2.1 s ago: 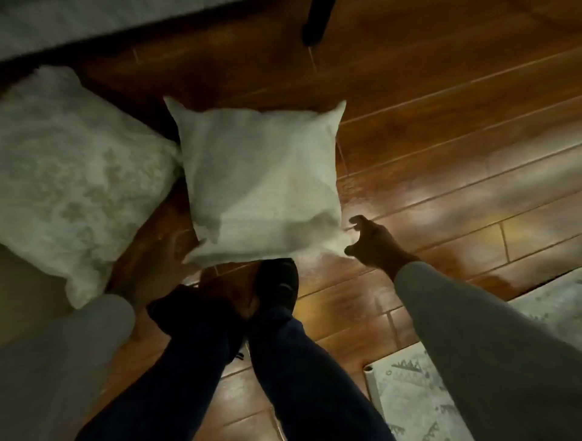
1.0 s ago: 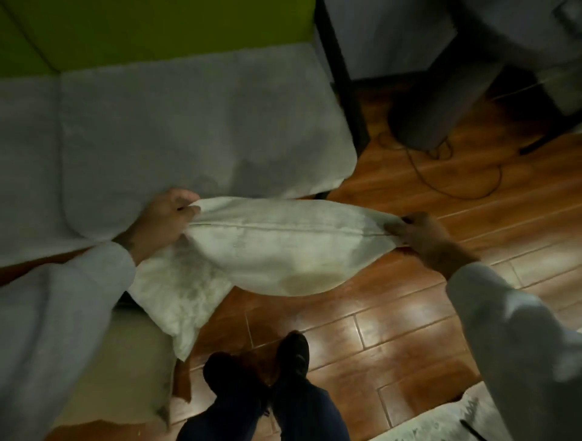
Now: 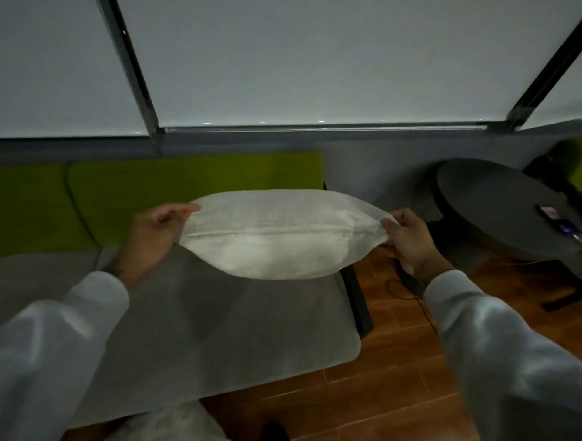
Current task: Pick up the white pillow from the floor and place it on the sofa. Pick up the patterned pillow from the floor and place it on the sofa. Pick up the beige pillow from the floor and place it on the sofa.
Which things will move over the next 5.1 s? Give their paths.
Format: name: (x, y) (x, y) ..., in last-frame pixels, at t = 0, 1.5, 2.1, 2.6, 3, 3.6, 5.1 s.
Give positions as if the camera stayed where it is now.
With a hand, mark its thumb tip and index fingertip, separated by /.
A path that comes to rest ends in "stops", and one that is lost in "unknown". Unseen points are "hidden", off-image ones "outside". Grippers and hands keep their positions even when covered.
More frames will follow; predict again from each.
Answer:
white pillow: (286, 236) (309, 279) stops
floral patterned pillow: (168, 427) (168, 427) outside outside outside (150, 333) hidden
left hand: (186, 212)/(197, 207) outside outside outside outside (87, 346)/(90, 331) outside
right hand: (383, 221)/(384, 224) outside (168, 430)/(175, 427) outside outside (154, 326)/(183, 301) outside

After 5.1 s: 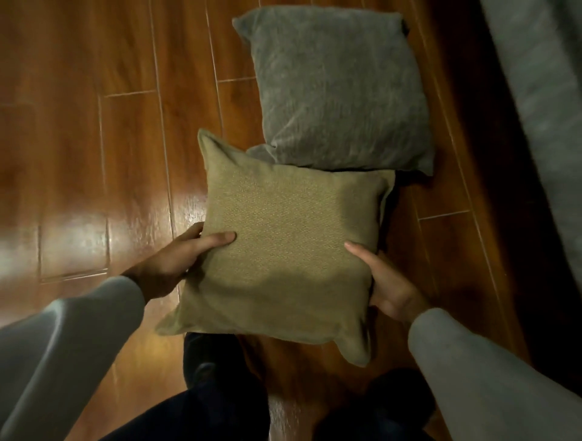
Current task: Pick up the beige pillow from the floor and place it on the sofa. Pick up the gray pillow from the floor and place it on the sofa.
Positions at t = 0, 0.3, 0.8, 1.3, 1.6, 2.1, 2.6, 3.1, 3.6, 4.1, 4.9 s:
beige pillow: (286, 250) (294, 244) hidden outside outside stops
gray pillow: (336, 89) (336, 89) (336, 89) (336, 89) (336, 89) (336, 89) (336, 92) (332, 29) outside hidden hidden
left hand: (235, 239)/(229, 228) (192, 205)/(205, 184) unknown
right hand: (342, 244)/(350, 241) (402, 244)/(405, 242) unknown

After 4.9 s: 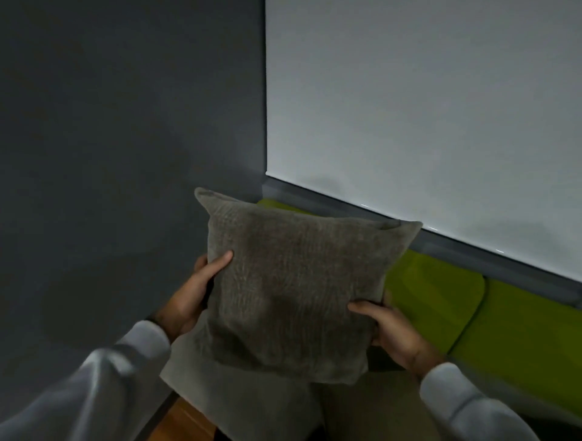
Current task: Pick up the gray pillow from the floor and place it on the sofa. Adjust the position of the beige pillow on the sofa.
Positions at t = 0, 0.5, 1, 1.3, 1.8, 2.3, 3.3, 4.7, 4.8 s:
beige pillow: (377, 409) (377, 409) (377, 409) (377, 409) (377, 409) (377, 409) outside (392, 320) (390, 320)
gray pillow: (296, 291) (298, 283) (298, 298) (296, 286) (282, 279) (271, 263) stops
left hand: (233, 255)/(229, 250) (257, 244)/(257, 237) (245, 241)/(248, 243) (244, 219)/(244, 228) (243, 223)/(241, 221) (299, 272)/(301, 271) (360, 406)/(352, 427) (356, 245)/(357, 248) (354, 248)/(354, 251)
right hand: (347, 306)/(357, 280) (322, 295)/(328, 282) (349, 283)/(348, 288) (347, 259)/(348, 262) (334, 257)/(337, 253) (367, 306)/(373, 306) outside (476, 300)/(476, 305) (475, 303)/(472, 308)

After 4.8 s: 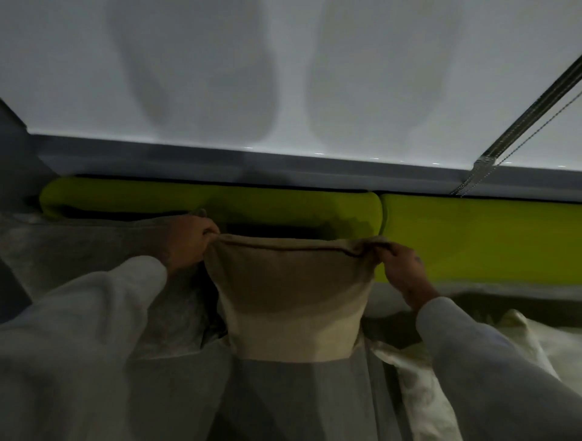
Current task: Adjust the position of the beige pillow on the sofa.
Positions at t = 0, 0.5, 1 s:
left hand: (214, 232)/(218, 235) (277, 245)/(284, 238) (415, 408)/(419, 402)
right hand: (378, 247)/(375, 249) (408, 290)/(405, 291) (578, 425)/(564, 419)

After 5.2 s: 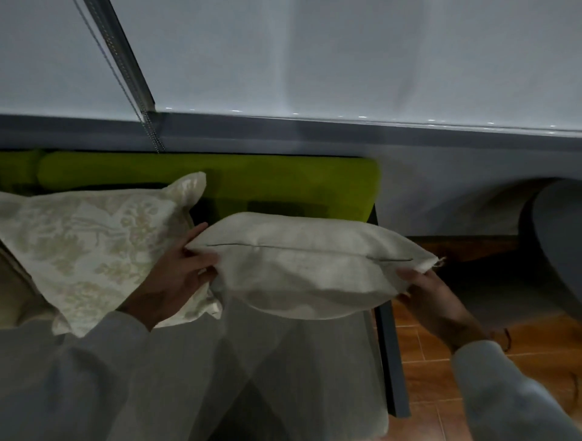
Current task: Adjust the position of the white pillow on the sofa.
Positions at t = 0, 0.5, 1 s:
white pillow: (309, 266) (297, 251) (291, 241)
left hand: (217, 257)/(213, 225) (209, 181)/(211, 187) (204, 169)/(208, 172)
right hand: (392, 271)/(389, 250) (395, 204)/(394, 219) (372, 194)/(380, 185)

